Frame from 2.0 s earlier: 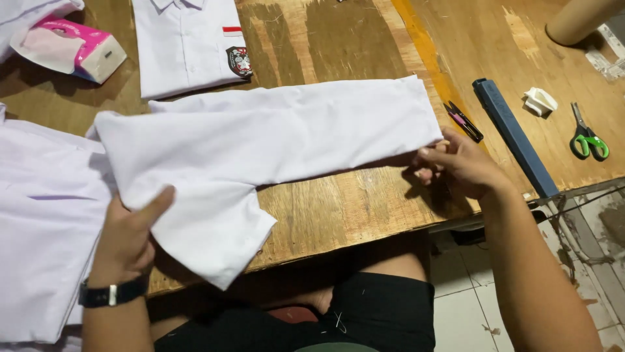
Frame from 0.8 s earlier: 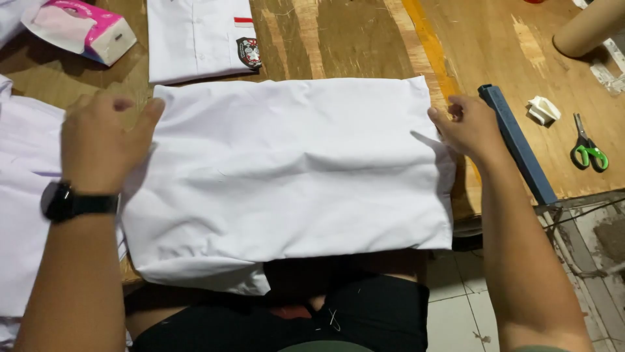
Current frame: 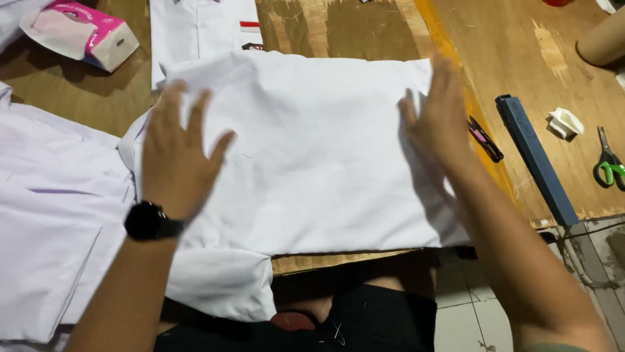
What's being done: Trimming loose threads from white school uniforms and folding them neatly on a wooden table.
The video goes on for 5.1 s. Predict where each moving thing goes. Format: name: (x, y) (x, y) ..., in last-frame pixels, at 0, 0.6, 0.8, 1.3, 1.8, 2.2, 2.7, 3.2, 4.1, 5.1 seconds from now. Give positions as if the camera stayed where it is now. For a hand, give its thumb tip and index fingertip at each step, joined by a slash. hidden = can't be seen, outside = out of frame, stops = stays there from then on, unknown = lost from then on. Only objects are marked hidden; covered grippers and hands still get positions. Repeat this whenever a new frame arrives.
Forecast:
white short-sleeved uniform shirt: (293, 161) (289, 165) (291, 163) (303, 181) (302, 178) (298, 173) stops
left hand: (229, 137)/(202, 99) (264, 263)/(241, 209) (234, 294)/(212, 265) (249, 321)/(233, 297) (261, 213)/(234, 160) (262, 170)/(237, 123) (252, 155)/(238, 126) (224, 142)/(226, 113) (221, 142)/(226, 116) (260, 210)/(238, 134)
right hand: (405, 103)/(436, 59) (429, 213)/(461, 190) (450, 235)/(471, 243) (469, 223)/(490, 214) (415, 110)/(432, 87) (407, 84)/(419, 64) (405, 124)/(405, 114) (447, 113)/(451, 122) (442, 123)/(445, 132) (253, 172)/(249, 162)

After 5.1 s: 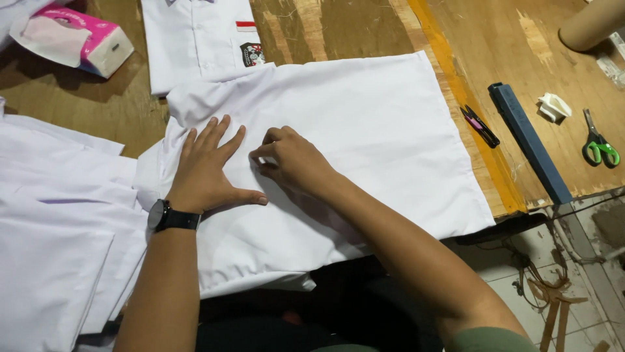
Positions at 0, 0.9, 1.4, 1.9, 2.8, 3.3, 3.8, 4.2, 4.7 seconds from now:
left hand: (273, 205)/(245, 131) (237, 155)/(237, 154) (248, 156)/(249, 161) (271, 183)/(267, 186) (236, 134)/(233, 154) (229, 130)/(232, 153) (234, 134)/(234, 155) (229, 134)/(231, 154) (201, 117)/(221, 139)
right hand: (263, 168)/(258, 158) (498, 186)/(508, 184) (357, 191)/(365, 173) (278, 182)/(274, 181) (331, 210)/(333, 197) (257, 197)/(257, 196) (377, 186)/(378, 204) (420, 196)/(438, 185) (244, 231)/(246, 231)

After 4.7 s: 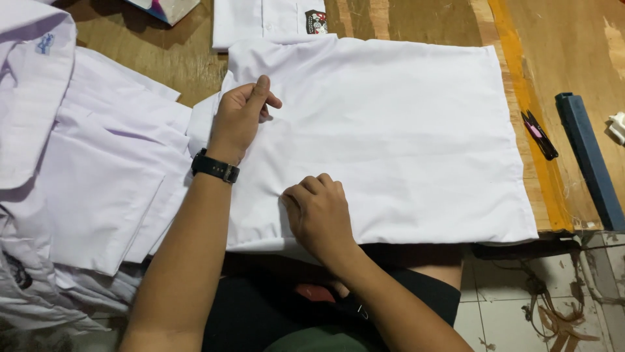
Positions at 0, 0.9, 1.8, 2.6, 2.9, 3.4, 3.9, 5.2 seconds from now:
left hand: (265, 75)/(277, 102) (272, 85)/(275, 109) (276, 85)/(281, 110) (278, 87)/(282, 110) (276, 88)/(278, 113) (276, 90)/(279, 112) (270, 89)/(273, 111) (271, 89)/(272, 110)
right hand: (286, 196)/(286, 196) (441, 289)/(448, 280) (506, 279)/(516, 295) (506, 178)/(501, 190) (593, 232)/(600, 256) (363, 313)/(369, 291) (448, 279)/(447, 276) (550, 282)/(587, 256)

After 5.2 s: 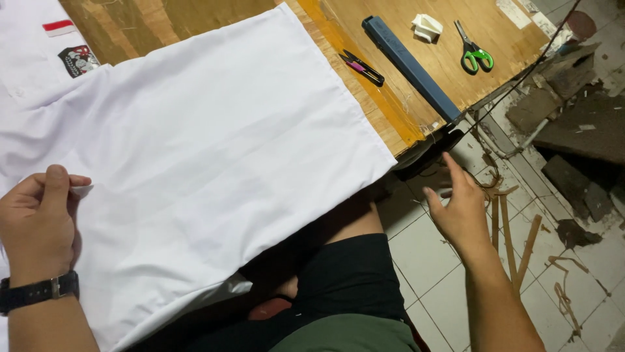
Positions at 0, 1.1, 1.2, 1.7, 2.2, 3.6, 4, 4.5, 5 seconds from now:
left hand: (57, 163)/(76, 182) (66, 164)/(82, 181) (71, 165)/(87, 181) (104, 251)/(76, 231) (126, 303)/(36, 291) (127, 301)/(19, 300) (117, 313)/(27, 297) (133, 322)/(33, 292) (108, 307)/(10, 300)
right hand: (425, 193)/(440, 156) (369, 123)/(368, 145) (401, 135)/(404, 145) (309, 192)/(314, 190) (110, 277)/(98, 261) (92, 266)/(101, 265) outside (99, 290)/(96, 290) outside

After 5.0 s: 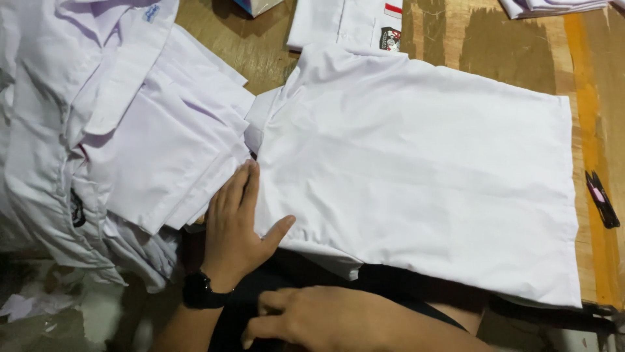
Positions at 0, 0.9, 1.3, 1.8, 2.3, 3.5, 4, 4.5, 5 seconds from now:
white short-sleeved uniform shirt: (405, 168) (393, 175) (412, 173) (402, 175) (381, 176) (385, 168) (378, 161) (387, 171) (391, 166)
left hand: (291, 218)/(257, 165) (306, 32)/(300, 61) (335, 36)/outside outside/(328, 5) (320, 56)/(292, 74) (422, 75)/(438, 54) (408, 103)/(401, 64) (356, 52)/(351, 12) (303, 56)/(281, 75)
right hand: (272, 348)/(258, 339) (401, 128)/(414, 99) (403, 133)/(416, 98) (405, 133)/(418, 100) (549, 105)/(566, 115) (555, 96)/(571, 83) (553, 99)/(554, 99) (572, 101)/(597, 91) (568, 111)/(588, 95)

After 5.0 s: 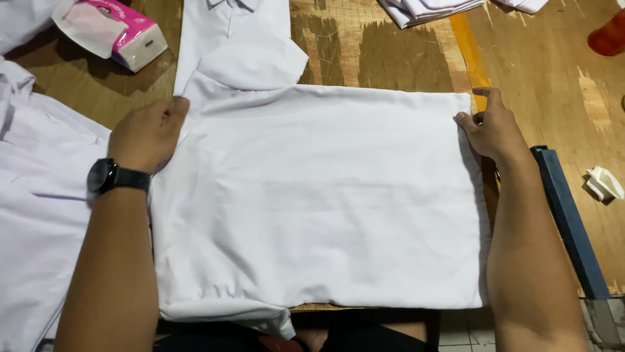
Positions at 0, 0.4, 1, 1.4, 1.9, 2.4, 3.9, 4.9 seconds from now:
left hand: (187, 107)/(173, 129) (135, 136)/(109, 116) (167, 255)/(154, 281) (159, 271)/(127, 265) (202, 272)/(173, 246) (273, 250)/(244, 198) (290, 157)/(268, 117) (452, 218)/(451, 177)
right hand: (463, 114)/(479, 94) (473, 161)/(493, 134) (474, 242)/(496, 263) (496, 252)/(511, 258) (472, 254)/(506, 236) (403, 240)/(437, 201) (380, 170)/(409, 140) (474, 224)/(488, 220)

